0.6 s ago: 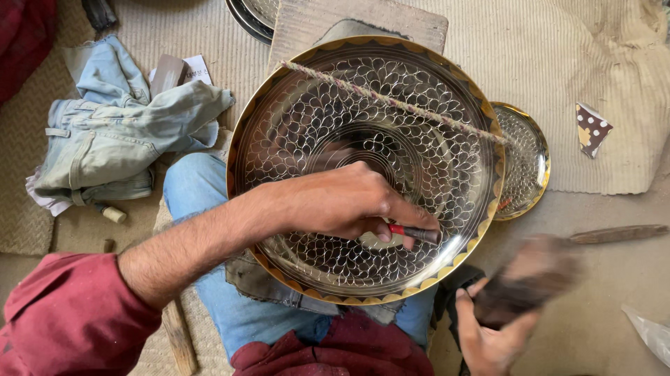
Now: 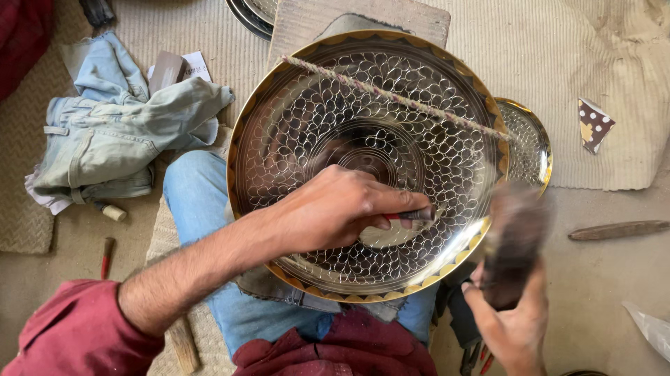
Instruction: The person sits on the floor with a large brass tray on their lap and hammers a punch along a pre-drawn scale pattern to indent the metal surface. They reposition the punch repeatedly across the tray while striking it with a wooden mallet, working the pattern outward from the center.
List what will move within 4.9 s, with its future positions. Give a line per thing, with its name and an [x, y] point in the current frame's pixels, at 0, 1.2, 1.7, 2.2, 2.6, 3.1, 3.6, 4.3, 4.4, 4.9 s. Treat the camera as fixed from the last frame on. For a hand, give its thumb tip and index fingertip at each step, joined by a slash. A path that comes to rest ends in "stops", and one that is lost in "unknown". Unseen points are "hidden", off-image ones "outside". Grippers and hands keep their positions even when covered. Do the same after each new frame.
dark wooden mallet: [513, 249] [459, 152] [441, 182] [518, 229] [505, 311] [507, 285] [555, 322] [529, 200] [470, 191] [439, 151]
metal punch with red band: [408, 214] [358, 183] [374, 194] [409, 215] [410, 256] [424, 233] [421, 240] [402, 189] [382, 183] [343, 181]
left hand: [386, 229]/[431, 200] [361, 201]/[358, 166] [372, 204]/[386, 170] [394, 227]/[430, 203] [390, 260]/[443, 258] [402, 235]/[446, 226] [401, 243]/[451, 242] [380, 202]/[410, 171] [368, 197]/[393, 163] [356, 190]/[344, 162]
right hand: [471, 281]/[513, 241] [534, 205]/[521, 124] [506, 231]/[498, 155] [488, 271]/[525, 226] [449, 293]/[478, 287] [458, 299]/[527, 292] [467, 296]/[548, 303] [492, 253]/[522, 212] [500, 241]/[530, 183] [530, 212]/[483, 134]

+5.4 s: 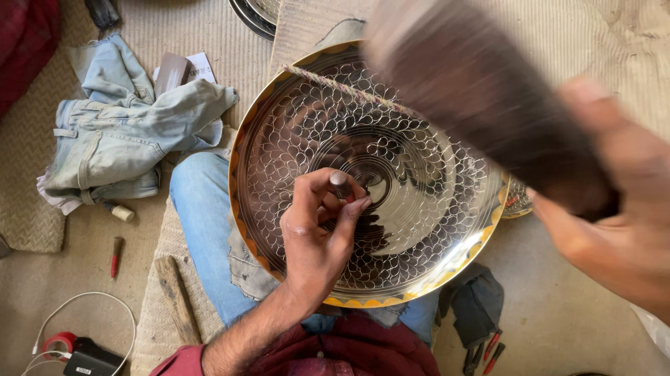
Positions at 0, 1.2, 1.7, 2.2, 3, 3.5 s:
dark wooden mallet: [497, 104] [479, 232] [486, 256] [506, 222] [441, 159] [483, 197]
metal punch with red band: [341, 188] [412, 213] [423, 233] [340, 174] [347, 180] [382, 170]
left hand: [358, 196]/[341, 177] [393, 224]/[437, 198] [401, 246]/[447, 230] [356, 187]/[346, 152] [356, 194]/[342, 170] [382, 194]/[393, 157]
right hand: [544, 188]/[532, 104] [491, 273]/[526, 233] [473, 290]/[501, 267] [495, 260]/[543, 222] [518, 197]/[476, 112] [523, 247]/[524, 185]

